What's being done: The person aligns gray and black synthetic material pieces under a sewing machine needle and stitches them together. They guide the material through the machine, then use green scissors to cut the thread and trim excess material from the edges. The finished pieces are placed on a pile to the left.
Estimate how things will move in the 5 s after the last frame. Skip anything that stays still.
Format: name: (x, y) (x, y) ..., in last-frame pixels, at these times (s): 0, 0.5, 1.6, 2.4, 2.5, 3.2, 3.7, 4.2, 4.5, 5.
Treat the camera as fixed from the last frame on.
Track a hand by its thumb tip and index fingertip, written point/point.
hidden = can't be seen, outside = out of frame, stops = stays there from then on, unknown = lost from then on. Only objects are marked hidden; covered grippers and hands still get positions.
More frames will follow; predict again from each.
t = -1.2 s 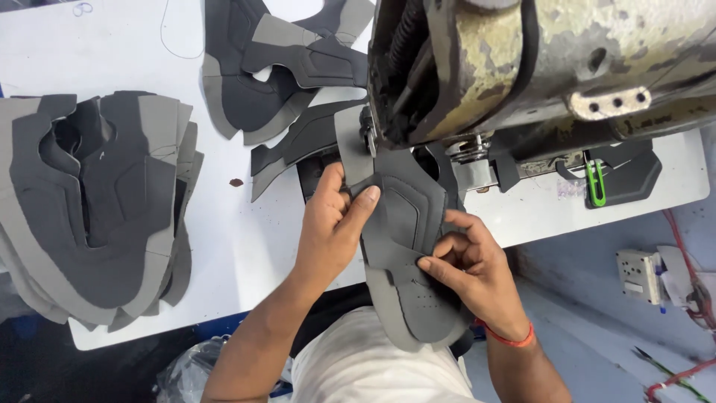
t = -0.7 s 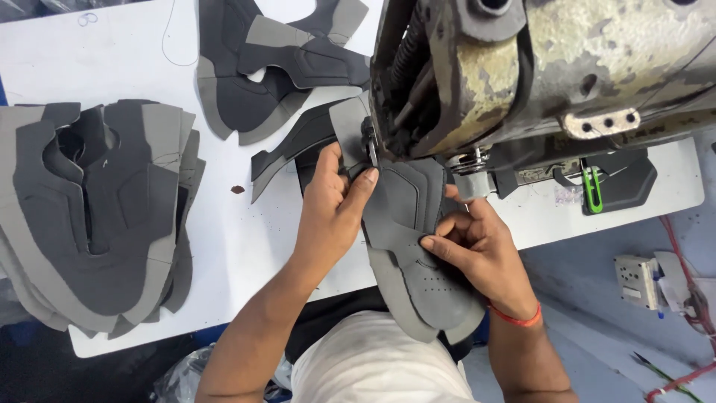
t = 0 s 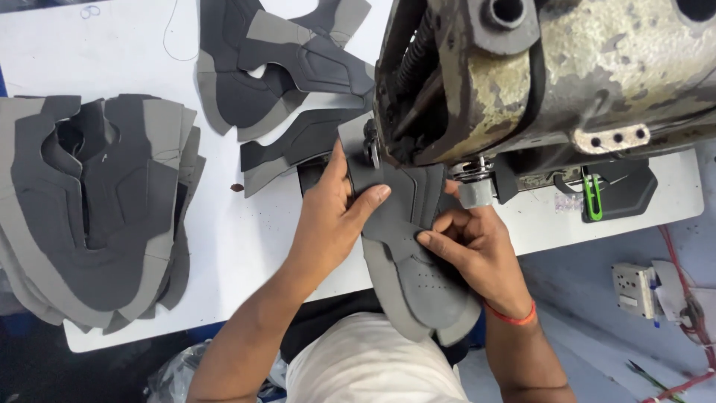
gray and black shoe upper: (405, 217) (403, 206) (378, 189) (366, 198) (368, 200) (365, 205) (362, 201) (360, 192) stops
left hand: (384, 188)/(341, 134) (381, 209)/(345, 149) (360, 168)/(352, 109) (373, 196)/(356, 151) (373, 198)/(358, 147) (375, 194)/(364, 127) (366, 196)/(370, 122) (367, 188)/(374, 109) (361, 176)/(382, 99) (360, 162)/(371, 90)
right hand: (426, 239)/(445, 185) (420, 212)/(437, 206) (398, 197)/(411, 209) (409, 186)/(406, 197) (423, 173)/(447, 156) (418, 176)/(412, 177) (417, 178)/(411, 178) (418, 172)/(414, 172) (414, 165)/(406, 168) (393, 290)/(381, 299)

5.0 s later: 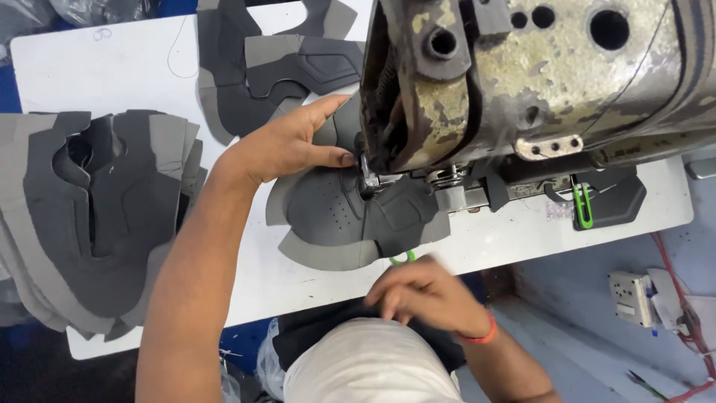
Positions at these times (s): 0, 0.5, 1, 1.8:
gray and black shoe upper: (352, 193) (364, 201) (362, 197) (366, 191)
left hand: (354, 168)/(365, 102) (354, 172)/(350, 106) (345, 167)/(352, 135) (357, 192)/(329, 147)
right hand: (386, 292)/(375, 301) (405, 233)/(395, 226) (429, 216)/(429, 230) (406, 227)/(428, 184)

